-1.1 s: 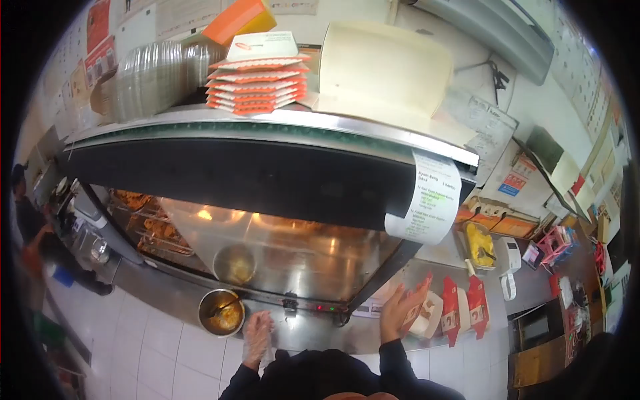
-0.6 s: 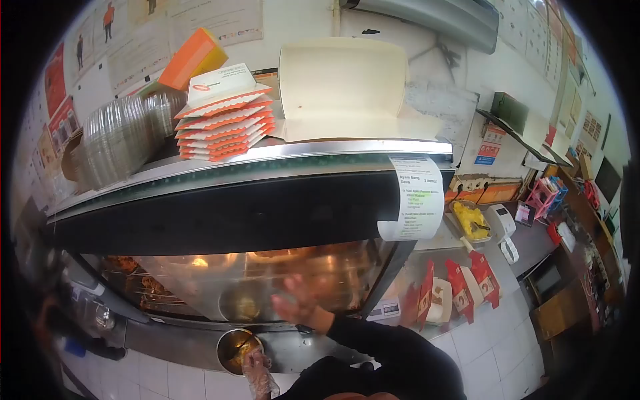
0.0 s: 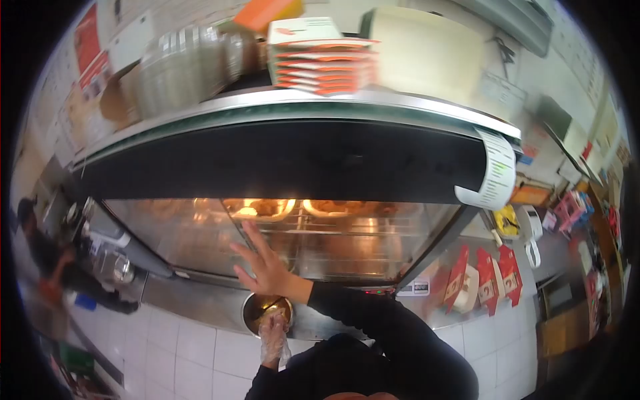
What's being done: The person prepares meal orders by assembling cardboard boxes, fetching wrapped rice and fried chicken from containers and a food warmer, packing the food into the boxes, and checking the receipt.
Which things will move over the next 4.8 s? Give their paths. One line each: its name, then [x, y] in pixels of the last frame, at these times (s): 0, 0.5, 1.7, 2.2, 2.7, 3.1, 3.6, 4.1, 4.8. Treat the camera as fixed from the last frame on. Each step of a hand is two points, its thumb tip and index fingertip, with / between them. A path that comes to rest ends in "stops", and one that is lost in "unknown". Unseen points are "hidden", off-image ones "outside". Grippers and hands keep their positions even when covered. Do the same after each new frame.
white paper receipt: [493, 172] [493, 172] [493, 172] [493, 172] [493, 172] [493, 172] [514, 243] [575, 312] [587, 296]
left hand: [278, 313]/[281, 312] [292, 309]/[296, 308] [477, 283]/[461, 271] [489, 318]/[487, 296] [375, 324]/[371, 314] [446, 251]/[423, 222] [512, 259]/[518, 234] [565, 331]/[579, 300] [581, 313]/[589, 287]
right hand: [237, 270]/[227, 252] [317, 243]/[311, 241] [489, 334]/[508, 298] [471, 254]/[473, 248] [403, 226]/[403, 211] [418, 223]/[418, 207] [483, 315]/[481, 313] [490, 385]/[486, 384] unknown

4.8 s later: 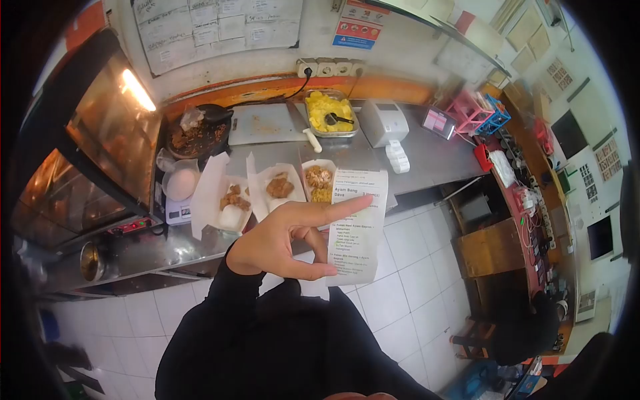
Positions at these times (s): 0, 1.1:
white paper receipt: [356, 227] [373, 104]
left hand: [327, 272]/[363, 203] [367, 131]/[369, 90]

